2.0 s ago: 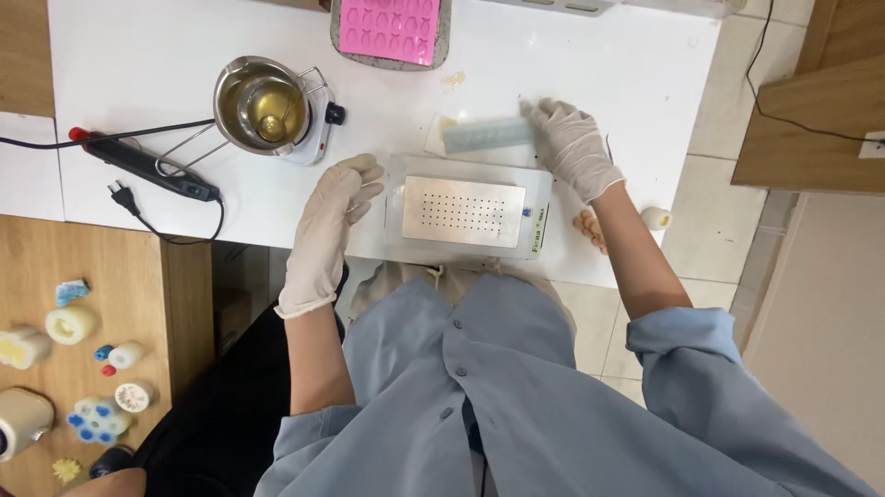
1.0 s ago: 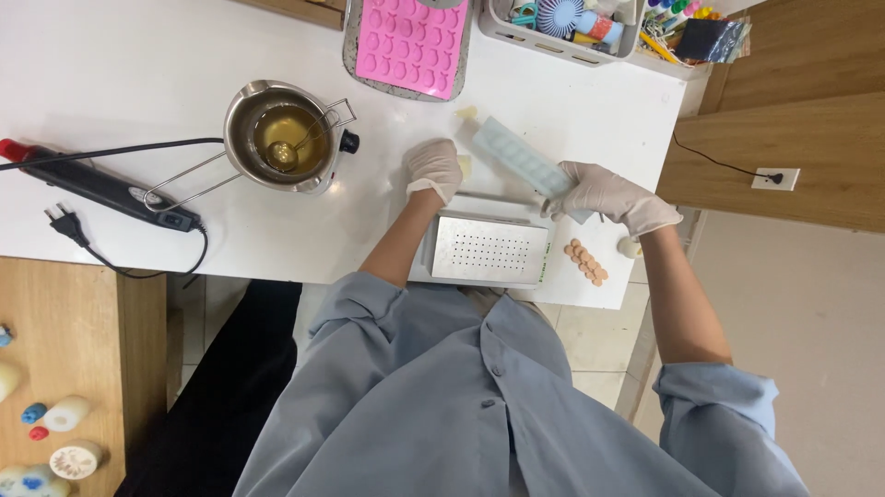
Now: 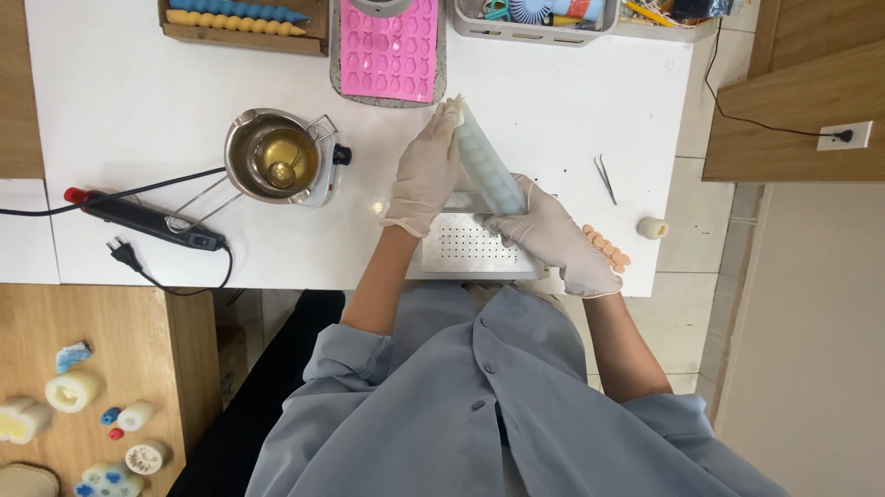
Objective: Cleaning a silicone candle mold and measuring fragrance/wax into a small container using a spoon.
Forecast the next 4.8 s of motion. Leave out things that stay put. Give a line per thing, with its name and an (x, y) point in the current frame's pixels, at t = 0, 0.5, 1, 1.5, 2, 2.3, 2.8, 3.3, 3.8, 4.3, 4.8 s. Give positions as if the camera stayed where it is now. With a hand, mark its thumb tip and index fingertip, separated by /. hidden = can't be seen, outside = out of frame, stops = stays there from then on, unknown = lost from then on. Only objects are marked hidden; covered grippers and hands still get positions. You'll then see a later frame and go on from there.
long translucent silicone candle mold: (489, 167) (489, 161) (496, 163) (491, 166) (488, 167) (490, 166) (487, 157) (509, 168) (520, 173) (526, 171) (516, 171)
folded white wax-stained tissue: (451, 112) (449, 109) (427, 115) (453, 108) (464, 124) (488, 148) (500, 185) (439, 178) (459, 178) (476, 189) (451, 154)
left hand: (454, 134)/(458, 98) (442, 133)/(447, 98) (410, 108)/(423, 112) (453, 127)/(449, 94) (463, 150)/(465, 118) (479, 186)/(486, 139) (497, 227)/(519, 189) (393, 180)/(413, 154) (436, 192)/(437, 151) (460, 211)/(471, 191) (434, 166)/(423, 130)
right hand: (488, 224)/(492, 183) (489, 222)/(491, 179) (499, 230)/(501, 186) (493, 224)/(486, 188) (479, 217)/(479, 182) (482, 227)/(490, 178) (487, 249)/(500, 184) (545, 248)/(499, 187) (573, 227)/(521, 183) (577, 227)/(514, 188) (568, 214)/(505, 188)

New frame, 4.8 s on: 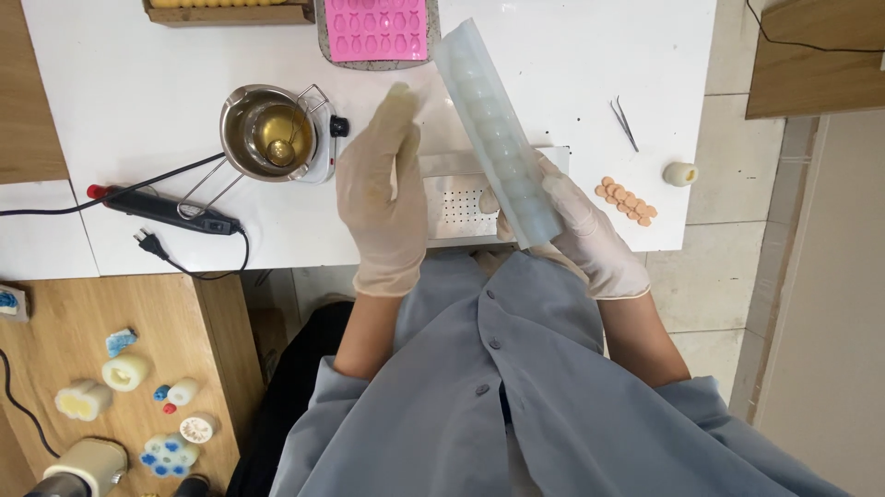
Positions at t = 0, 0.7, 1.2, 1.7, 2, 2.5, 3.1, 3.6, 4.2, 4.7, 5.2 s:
folded white wax-stained tissue: (407, 117) (474, 106) (492, 159) (503, 185) (508, 200) (526, 219) (409, 73) (459, 45) (472, 53) (494, 125) (505, 170)
left hand: (411, 135)/(393, 98) (468, 150)/(486, 97) (509, 200)/(519, 162) (525, 234)/(533, 191) (527, 251)/(533, 214) (516, 264)/(535, 219) (384, 96)/(383, 50) (444, 89)/(450, 45) (452, 122)/(475, 63) (498, 191)/(509, 126) (510, 225)/(522, 176)
right hand: (551, 176)/(495, 155) (545, 155)/(493, 138) (555, 168)/(520, 158) (578, 153)/(506, 138) (585, 154)/(508, 137) (597, 141)/(511, 134) (609, 130)/(502, 118) (621, 128)/(503, 112) (602, 138)/(497, 122) (595, 141)/(522, 127) (602, 147)/(525, 122)

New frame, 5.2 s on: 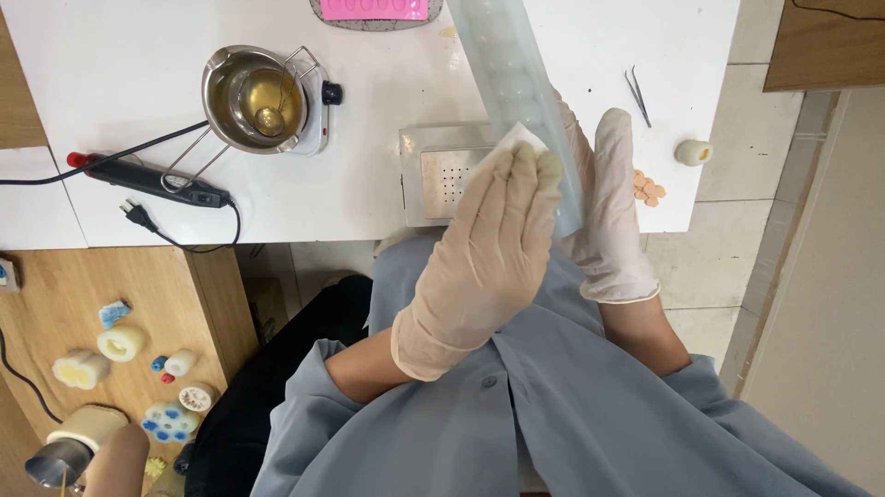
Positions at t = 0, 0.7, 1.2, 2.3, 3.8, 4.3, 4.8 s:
long translucent silicone candle mold: (519, 101) (563, 91) (534, 97) (501, 128) (491, 126) (507, 104) (534, 97)
folded white wax-stained tissue: (516, 146) (462, 189) (359, 114) (446, 21) (480, 139) (511, 182) (453, 198)
left hand: (520, 207)/(535, 153) (442, 221)/(457, 175) (343, 138)/(323, 87) (430, 95)/(450, 27) (507, 192)/(517, 151) (527, 239)/(541, 193) (425, 195)/(424, 142)
right hand: (627, 120)/(538, 89) (702, 90)/(563, 66) (677, 112)/(536, 80) (607, 159)/(533, 122) (597, 172)/(527, 127) (617, 153)/(533, 106) (648, 131)/(551, 70)

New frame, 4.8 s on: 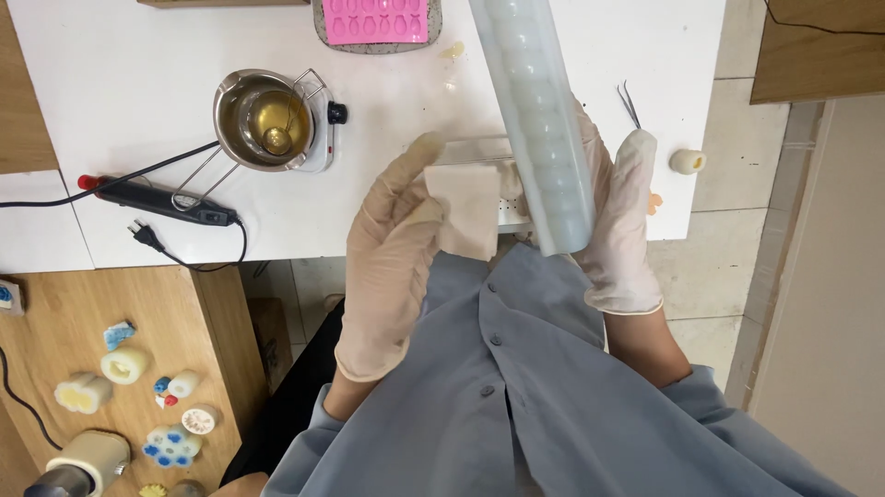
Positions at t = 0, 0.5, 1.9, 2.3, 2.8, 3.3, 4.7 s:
long translucent silicone candle mold: (539, 115) (478, 143) (490, 164) (484, 166) (475, 161) (486, 181) (491, 167)
folded white wax-stained tissue: (463, 210) (499, 158) (530, 57) (509, 140) (537, 94) (517, 113) (549, 140)
left hand: (436, 207)/(435, 157) (453, 151)/(494, 120) (456, 148)/(487, 109) (454, 154)/(486, 134) (444, 158)/(494, 162) (457, 196)/(484, 194) (461, 158)/(491, 151)
right hand: (648, 145)/(554, 91) (587, 152)/(503, 145) (539, 67)/(526, 41) (517, 160)/(486, 128) (541, 113)/(537, 84) (533, 133)/(518, 109) (556, 166)/(550, 156)

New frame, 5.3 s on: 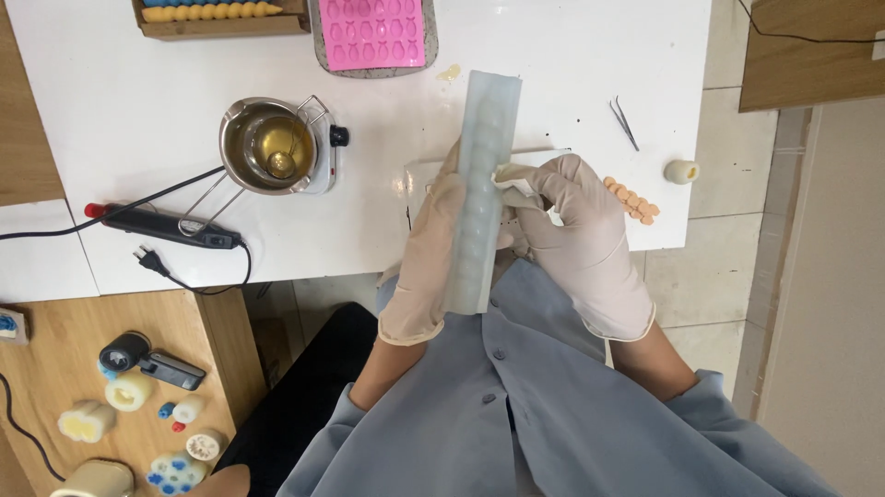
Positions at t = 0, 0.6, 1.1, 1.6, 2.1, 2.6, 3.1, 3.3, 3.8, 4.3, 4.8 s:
long translucent silicone candle mold: (480, 193) (485, 179) (479, 162) (477, 164) (477, 149) (464, 140) (446, 134) (444, 142) (477, 149) (428, 160) (414, 214)
folded white wax-stained tissue: (513, 177) (498, 182) (485, 191) (503, 199) (480, 208) (478, 217) (543, 186) (560, 165) (536, 203) (562, 183) (549, 109)
left hand: (460, 182)/(476, 141) (461, 167)/(470, 118) (451, 161)/(468, 114) (449, 152)/(464, 106) (448, 145)/(460, 96) (441, 132)/(448, 88) (415, 126)/(440, 77) (425, 135)/(470, 84) (445, 125)/(505, 88) (405, 132)/(488, 107) (398, 194)/(456, 151)
right hand: (522, 202)/(511, 175) (500, 206)/(491, 177) (492, 215)/(476, 183) (510, 224)/(497, 190) (489, 227)/(467, 195) (484, 231)/(467, 207) (536, 208)/(522, 191) (552, 166)/(543, 151) (532, 212)/(526, 180) (561, 196)/(551, 175) (554, 96)/(549, 89)

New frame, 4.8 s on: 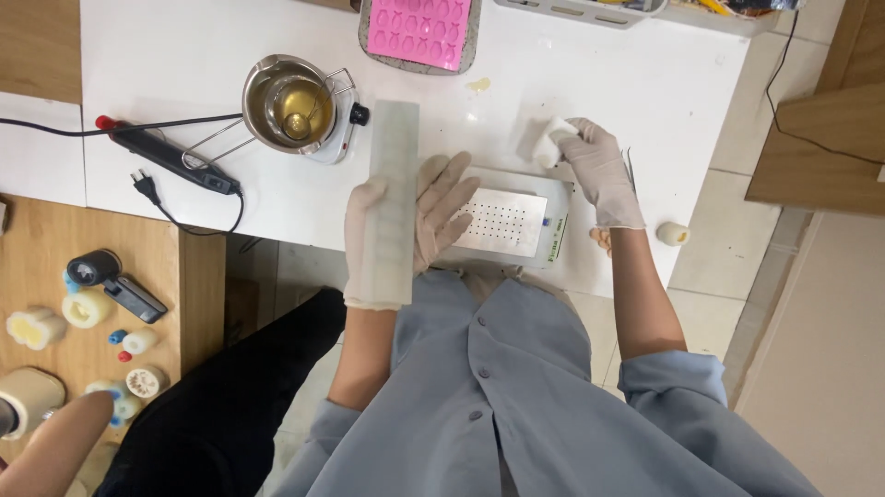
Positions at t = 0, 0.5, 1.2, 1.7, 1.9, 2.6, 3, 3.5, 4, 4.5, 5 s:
long translucent silicone candle mold: (390, 203) (376, 267) (315, 251) (241, 245) (248, 222) (304, 192) (393, 190) (421, 196) (394, 204) (384, 211) (370, 206)
folded white wax-stained tissue: (552, 142) (502, 132) (433, 127) (305, 188) (315, 214) (358, 222) (440, 218) (474, 225) (462, 228) (452, 236) (433, 221)
left hand: (377, 179)/(446, 155) (369, 254)/(408, 221) (299, 249)/(322, 214) (250, 246)/(251, 213) (273, 232)/(264, 192) (342, 217)/(327, 180) (418, 223)/(413, 191) (455, 242)/(442, 193) (445, 241)/(428, 202) (442, 249)/(417, 210) (418, 225)/(393, 196)
right hand: (558, 131)/(556, 123) (507, 127)/(502, 120) (445, 123)/(436, 111) (338, 203)/(307, 206) (344, 244)/(299, 241) (364, 242)/(366, 226) (433, 227)/(455, 201) (460, 229)/(478, 224) (480, 238)/(483, 223) (455, 252)/(462, 223) (490, 168)/(467, 174)

